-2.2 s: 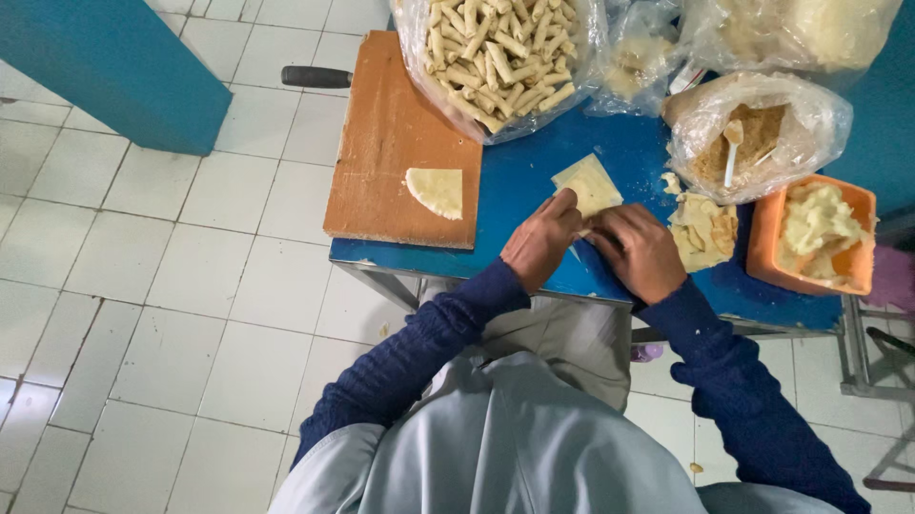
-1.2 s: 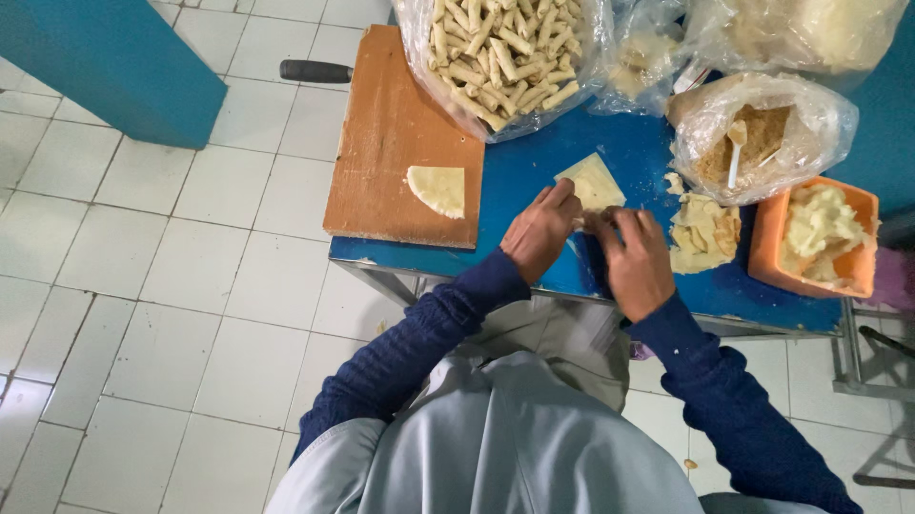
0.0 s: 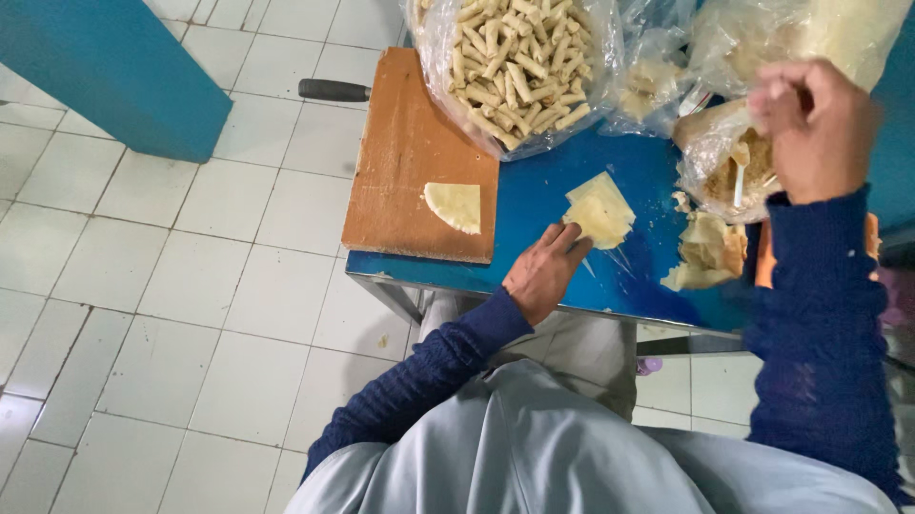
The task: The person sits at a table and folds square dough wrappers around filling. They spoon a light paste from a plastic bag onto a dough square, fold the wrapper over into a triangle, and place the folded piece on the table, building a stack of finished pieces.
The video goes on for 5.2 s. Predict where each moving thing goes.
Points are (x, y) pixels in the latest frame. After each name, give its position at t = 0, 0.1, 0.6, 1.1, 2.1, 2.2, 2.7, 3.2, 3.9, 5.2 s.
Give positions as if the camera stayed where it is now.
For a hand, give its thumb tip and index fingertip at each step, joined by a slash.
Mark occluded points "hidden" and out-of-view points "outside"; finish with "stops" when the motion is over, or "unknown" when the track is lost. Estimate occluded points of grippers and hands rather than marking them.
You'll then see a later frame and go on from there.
white plastic spoon: (741, 171) (741, 171) (733, 166) (724, 189) (619, 237) (618, 237) (624, 234) (622, 237) (754, 176) (745, 180)
left hand: (566, 265)/(587, 238) (568, 265)/(587, 240) (562, 264)/(584, 239) (560, 265)/(582, 238) (565, 236)/(554, 220) (564, 236)/(554, 218) (562, 230)/(563, 224) (561, 230)/(562, 222) (565, 230)/(572, 218) (574, 232)/(581, 229)
right hand: (774, 85)/(760, 91) (760, 147)/(764, 157) (721, 196)/(748, 182) (729, 204)/(731, 199) (653, 265)/(639, 243) (655, 261)/(640, 241) (661, 249)/(646, 232) (658, 256)/(644, 238) (747, 217)/(755, 199) (606, 229)/(609, 224)

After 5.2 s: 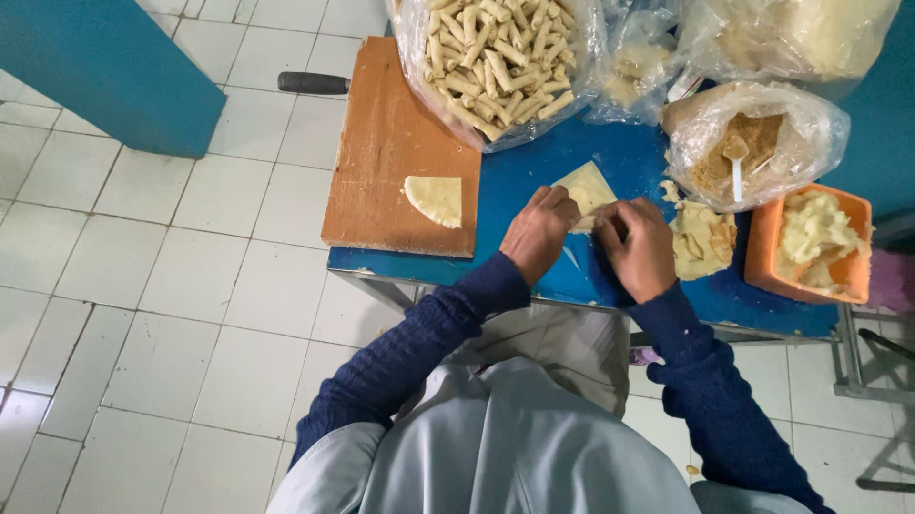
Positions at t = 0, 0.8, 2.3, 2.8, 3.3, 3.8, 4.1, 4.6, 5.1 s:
white plastic spoon: (736, 166) (736, 166) (736, 166) (736, 166) (738, 166) (734, 162) (726, 173) (712, 177) (721, 203)
thin dough wrapper: (588, 210) (589, 207) (585, 192) (596, 141) hidden hidden hidden hidden hidden
thin dough wrapper: hidden hidden hidden (592, 199) (592, 199) (595, 198) (596, 202) (588, 233) (572, 235)
stack of dough wrappers: (586, 191) (586, 191) (586, 191) (586, 191) (586, 191) (595, 201) (597, 203) (590, 235) (575, 230)
left hand: (566, 223)/(573, 220) (578, 223)/(575, 215) (556, 245)/(574, 221) (553, 247)/(577, 220) (568, 198)/(553, 179) (567, 189)/(571, 178) (571, 197)/(583, 166) (576, 207)/(571, 200) (544, 249)/(538, 210)
right hand: (598, 219)/(602, 214) (586, 230)/(592, 221) (611, 197)/(589, 169) (598, 135)/(592, 107) (763, 168)/(754, 160) (724, 187)/(743, 177) (739, 197)/(745, 193) (735, 197)/(735, 199) (755, 236)/(757, 231)

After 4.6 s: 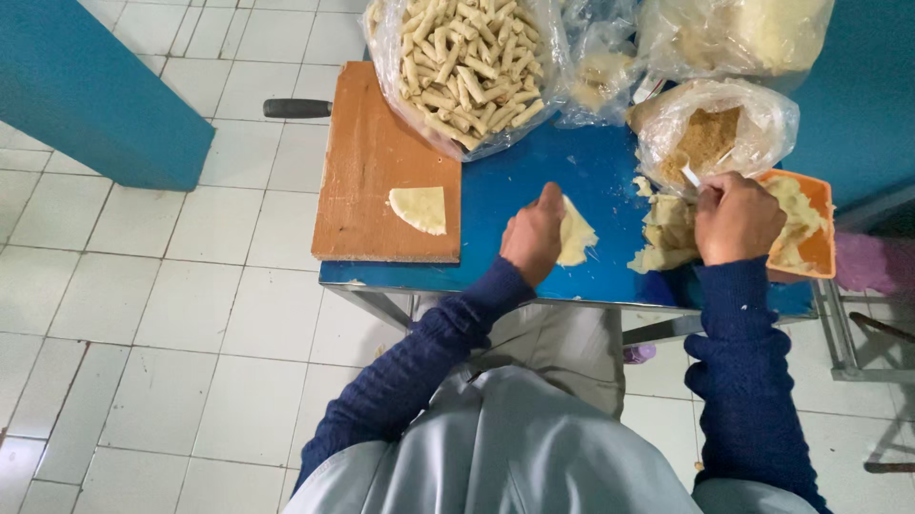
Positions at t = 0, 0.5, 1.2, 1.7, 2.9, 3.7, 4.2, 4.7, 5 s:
white plastic spoon: (688, 173) (697, 196) (574, 255) (581, 258) (694, 158) stops
stack of dough wrappers: (573, 234) (551, 226) stops
left hand: (559, 210)/(555, 204) (532, 253)/(523, 215) (522, 259)/(525, 253) (535, 258)/(536, 259) (541, 269)/(544, 248) (545, 277)/(548, 250) (551, 280)/(548, 255) (543, 249)/(543, 245) (546, 257)/(543, 251)
right hand: (711, 190)/(711, 192) (733, 225)/(734, 221) (621, 268)/(610, 258) (630, 281)/(617, 271) (585, 265)/(590, 256) (583, 265)/(580, 248) (577, 260)/(574, 253) (567, 248)/(569, 243) (564, 259)/(560, 249)

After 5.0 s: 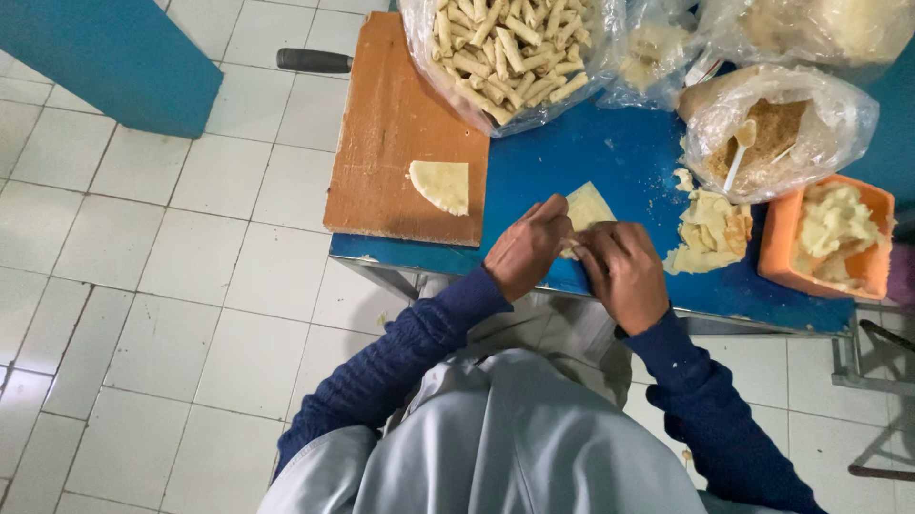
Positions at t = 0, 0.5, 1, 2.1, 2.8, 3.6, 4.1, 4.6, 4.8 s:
white plastic spoon: (741, 151) (741, 151) (741, 151) hidden (736, 154) (739, 158) (743, 162) (718, 208) (670, 217)
thin dough wrapper: (585, 220) (584, 218) (584, 217) (570, 37) hidden hidden hidden hidden hidden
torn dough scrap: hidden hidden hidden hidden hidden (653, 231) (621, 243) (624, 240) (594, 241)
left hand: (564, 243)/(562, 237) (569, 240)/(563, 233) (566, 240)/(566, 225) (547, 270)/(573, 239) (663, 225)/(661, 207) (641, 234)/(644, 213) (581, 225)/(583, 218) (604, 227)/(612, 204) (573, 230)/(570, 205)
right hand: (583, 247)/(581, 236) (582, 239)/(584, 231) (590, 246)/(586, 226) (628, 75)/(626, 28) (744, 159)/(748, 155) (747, 173)/(750, 169) (762, 177)/(758, 171) (738, 232)/(728, 213) (692, 245)/(681, 227)

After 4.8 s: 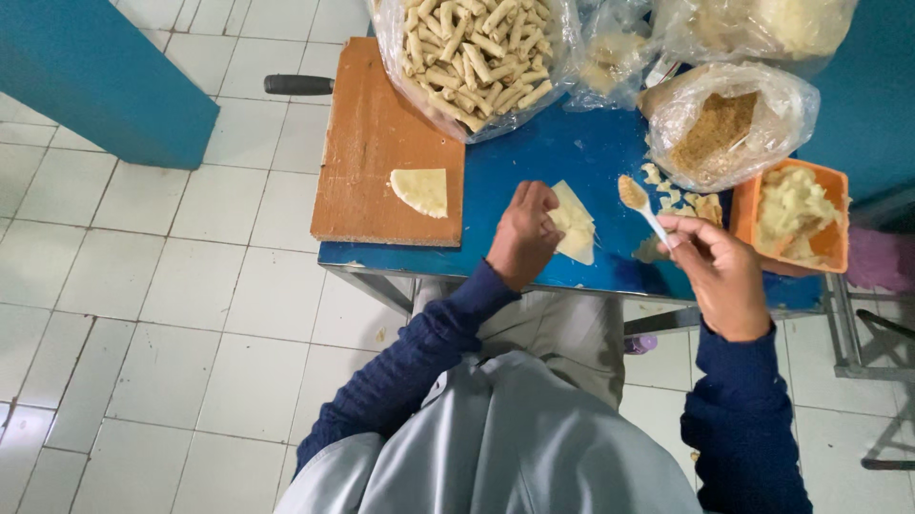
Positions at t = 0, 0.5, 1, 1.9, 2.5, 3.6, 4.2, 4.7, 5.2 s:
white plastic spoon: (648, 213) (584, 243) (575, 243) (687, 162) stops
thin dough wrapper: (569, 217) (569, 217) (548, 220) stops
left hand: (557, 232)/(552, 208) (535, 232)/(533, 207) (531, 238)/(527, 216) (569, 279)/(574, 240) (571, 280)/(573, 240) (563, 279)/(572, 242) (562, 285)/(571, 250) (563, 272)/(572, 246) (549, 230)/(544, 231)
right hand: (671, 238)/(660, 222) (614, 259)/(604, 243) (623, 270)/(602, 248) (578, 233)/(575, 218) (594, 226)/(595, 221) (646, 221)/(629, 208) (587, 242)/(584, 231) (685, 215)/(691, 211) (594, 247)/(603, 244)

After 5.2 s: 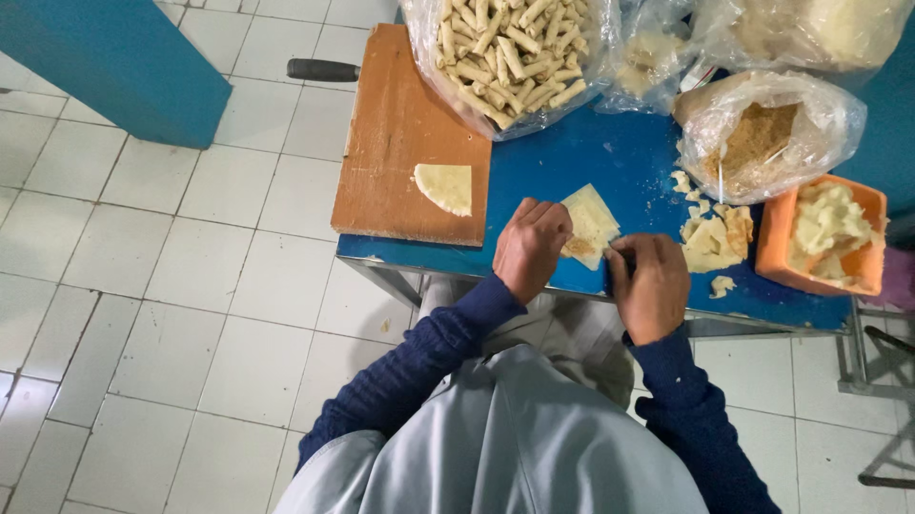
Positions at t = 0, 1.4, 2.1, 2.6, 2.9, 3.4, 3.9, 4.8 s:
left hand: (567, 232)/(562, 232) (564, 249)/(560, 234) (569, 242)/(572, 239) (574, 252)/(573, 239) (572, 236)/(570, 234) (576, 232)/(572, 229) (573, 235)/(573, 227) (562, 270)/(575, 246)
right hand: (611, 251)/(621, 249) (601, 264)/(597, 250) (597, 245)/(598, 239) (592, 247)/(592, 236) (590, 246)/(590, 238) (585, 244)/(591, 235) (589, 245)/(593, 232) (583, 222)/(573, 182)

